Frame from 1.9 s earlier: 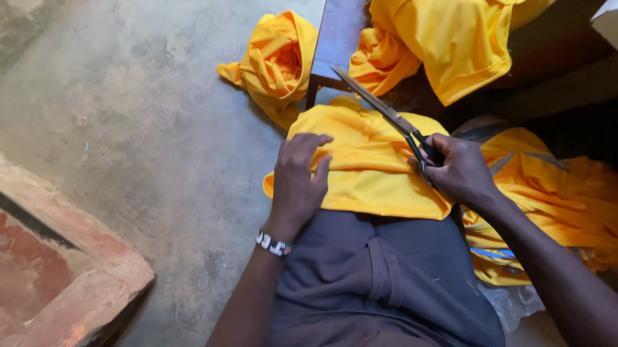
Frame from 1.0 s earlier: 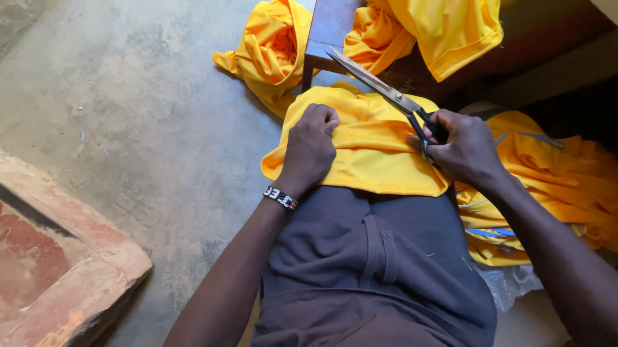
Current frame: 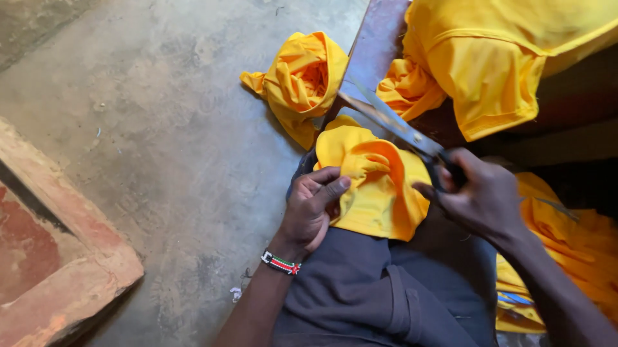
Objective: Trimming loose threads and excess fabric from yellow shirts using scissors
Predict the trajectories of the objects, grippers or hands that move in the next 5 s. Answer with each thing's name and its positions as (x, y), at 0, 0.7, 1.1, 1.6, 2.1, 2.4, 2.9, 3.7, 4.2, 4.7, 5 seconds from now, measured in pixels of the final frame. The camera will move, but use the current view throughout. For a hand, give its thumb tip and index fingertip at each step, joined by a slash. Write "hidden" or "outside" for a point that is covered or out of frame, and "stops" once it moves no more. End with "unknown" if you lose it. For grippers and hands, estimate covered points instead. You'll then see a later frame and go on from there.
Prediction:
large black-handled scissors: (417, 140) (441, 195) (438, 196) (447, 193) (414, 198) (410, 196) (406, 196) (368, 130) (426, 173) (437, 191) (484, 238)
yellow shirt: (372, 183) (370, 181) (368, 181) (365, 183) (360, 183) (359, 182) (355, 184) (351, 178) (358, 180) stops
left hand: (346, 183)/(349, 179) (354, 176)/(366, 164) (356, 178)/(365, 173) (345, 182)/(350, 187) (332, 172)/(340, 170) (326, 174)/(328, 172) (322, 175)/(334, 163) (366, 199)/(346, 194) (320, 174)/(344, 209) (388, 211)/(385, 193) (384, 211)/(383, 175)
right hand: (419, 188)/(448, 183) (451, 238)/(496, 225) (447, 240)/(490, 226) (455, 236)/(490, 231) (413, 247)/(456, 234) (433, 229)/(456, 230) (406, 251)/(445, 235) (371, 182)/(389, 172) (400, 228)/(418, 219) (429, 251)/(451, 240) (484, 306)/(513, 297)

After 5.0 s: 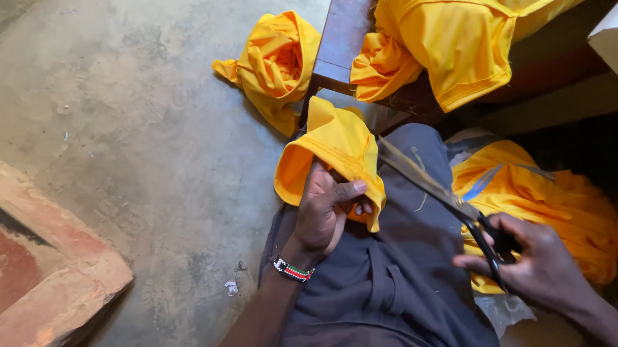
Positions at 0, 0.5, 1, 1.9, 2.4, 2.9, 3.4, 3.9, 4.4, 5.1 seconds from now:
large black-handled scissors: (458, 204) (446, 214) (431, 205) (430, 196) (428, 194) (443, 185) (442, 206) (429, 202) (420, 190) (429, 202)
yellow shirt: (330, 156) (330, 152) (331, 147) (329, 147) (330, 145) (333, 147) (333, 145) (334, 144) (338, 141) (348, 144)
left hand: (357, 187)/(355, 151) (373, 190)/(371, 159) (367, 183)/(360, 140) (364, 179)/(358, 145) (366, 178)/(358, 140) (359, 170)/(358, 146) (357, 159)/(360, 137) (364, 170)/(356, 131) (367, 177)/(360, 127) (376, 182)/(368, 132)
right hand: (460, 269)/(487, 257) (445, 271)/(478, 253) (429, 269)/(469, 252) (441, 254)/(481, 240) (432, 255)/(478, 239) (446, 246)/(480, 237) (446, 268)/(482, 261) (429, 264)/(470, 258) (421, 254)/(462, 238) (434, 274)/(478, 255)

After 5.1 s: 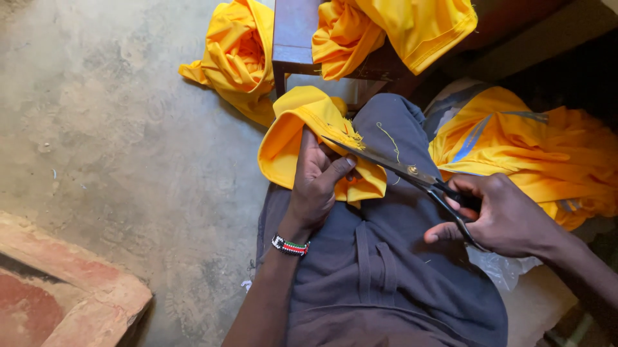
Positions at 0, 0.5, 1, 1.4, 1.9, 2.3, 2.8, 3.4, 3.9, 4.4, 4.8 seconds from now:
large black-handled scissors: (412, 172) (407, 170) (414, 179) (404, 169) (413, 176) (407, 169) (417, 177) (412, 172) (404, 167) (402, 172) (395, 164)
yellow shirt: (314, 130) (316, 130) (316, 131) (318, 134) (317, 129) (316, 131) (319, 132) (320, 131) (323, 130) (325, 132) (327, 133)
left hand: (351, 163)/(333, 113) (358, 170)/(350, 131) (347, 164)/(341, 123) (358, 172)/(355, 135) (349, 160)/(348, 135) (358, 172)/(353, 140) (360, 168)/(357, 145) (362, 172)/(357, 146) (368, 177)/(353, 139) (347, 167)/(329, 123) (356, 169)/(339, 128)
right hand: (429, 243)/(470, 216) (424, 237)/(467, 214) (427, 243)/(472, 227) (414, 238)/(460, 215) (423, 242)/(471, 219) (415, 237)/(461, 213) (424, 245)/(470, 221) (424, 235)/(466, 212) (416, 235)/(460, 209) (411, 238)/(457, 214) (414, 220)/(445, 207)

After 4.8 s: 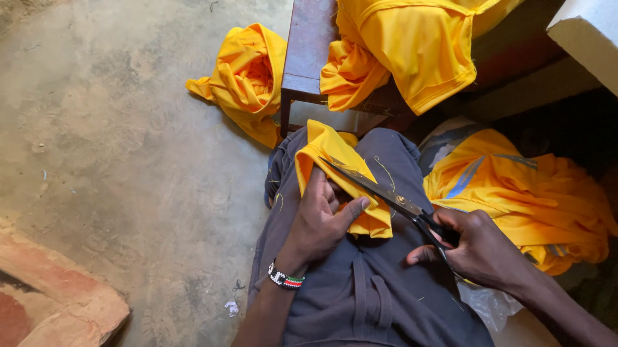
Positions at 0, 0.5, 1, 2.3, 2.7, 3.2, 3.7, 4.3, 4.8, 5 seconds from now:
large black-handled scissors: (400, 201) (394, 205) (400, 206) (493, 260) (483, 256) (485, 249) (477, 249) (475, 253) (472, 249) (469, 246)
yellow shirt: (338, 169) (341, 172) (343, 176) (437, 196) (427, 187) (425, 185) (421, 190) (421, 192) (415, 189) (411, 189)
left hand: (364, 206)/(349, 165) (345, 199)/(337, 166) (338, 194)/(336, 178) (483, 246)/(476, 209) (463, 227)/(464, 207) (468, 234)/(455, 213) (450, 227)/(447, 204) (442, 224)/(441, 207) (447, 232)/(427, 214) (446, 235)/(438, 206)
right hand: (415, 259)/(447, 249) (401, 274)/(445, 249) (411, 266)/(453, 249) (480, 316)/(529, 327) (472, 316)/(522, 320) (473, 301)/(521, 308) (461, 313)/(512, 306) (464, 319)/(521, 312) (466, 307)/(517, 309) (460, 314)/(515, 305)

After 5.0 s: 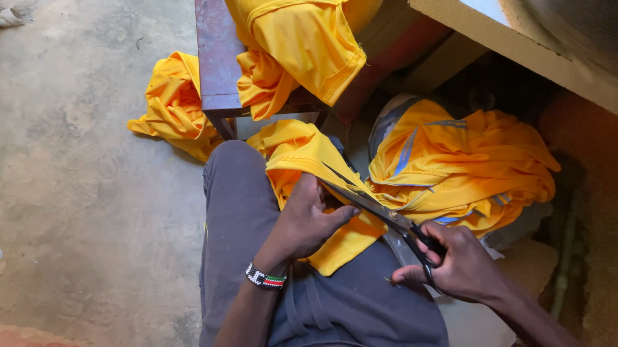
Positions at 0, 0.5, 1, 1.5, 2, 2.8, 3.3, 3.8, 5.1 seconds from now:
left hand: (354, 213)/(344, 188) (347, 206)/(339, 195) (344, 206)/(330, 186) (335, 198)/(334, 176) (349, 211)/(337, 179) (343, 211)/(331, 177) (337, 211)/(328, 176) (334, 212)/(323, 191) (326, 196)/(322, 175)
right hand: (394, 282)/(439, 262) (397, 270)/(435, 259) (387, 281)/(425, 256) (390, 281)/(433, 260) (391, 265)/(419, 255) (388, 273)/(433, 258) (389, 272)/(430, 258) (387, 269)/(425, 251) (390, 272)/(430, 256)

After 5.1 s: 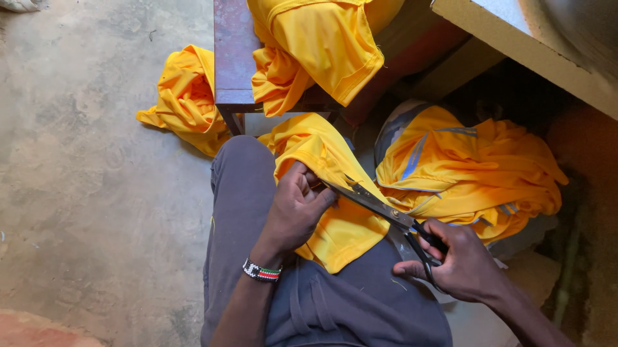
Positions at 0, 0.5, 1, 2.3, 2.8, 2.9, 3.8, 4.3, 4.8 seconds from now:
large black-handled scissors: (394, 215) (387, 208) (387, 205) (435, 126) (561, 176) (572, 191) (316, 136) (286, 123) (282, 115)
yellow shirt: (330, 181) (332, 181) (331, 180) (339, 189) (368, 191) (373, 195) (359, 194) (375, 179) (371, 170)
left hand: (337, 194)/(333, 172) (339, 205)/(335, 181) (342, 202)/(335, 185) (320, 190)/(296, 165) (292, 208)/(297, 191) (310, 225)/(323, 213) (321, 209)/(307, 187) (283, 171)/(287, 166) (147, 70)/(182, 93)
right hand: (396, 272)/(438, 259) (395, 277)/(427, 242) (401, 261)/(436, 247) (411, 188)/(423, 180) (503, 226)/(518, 223) (518, 237)/(534, 238) (331, 186)/(340, 178) (298, 165)/(313, 164) (298, 159)/(305, 158)

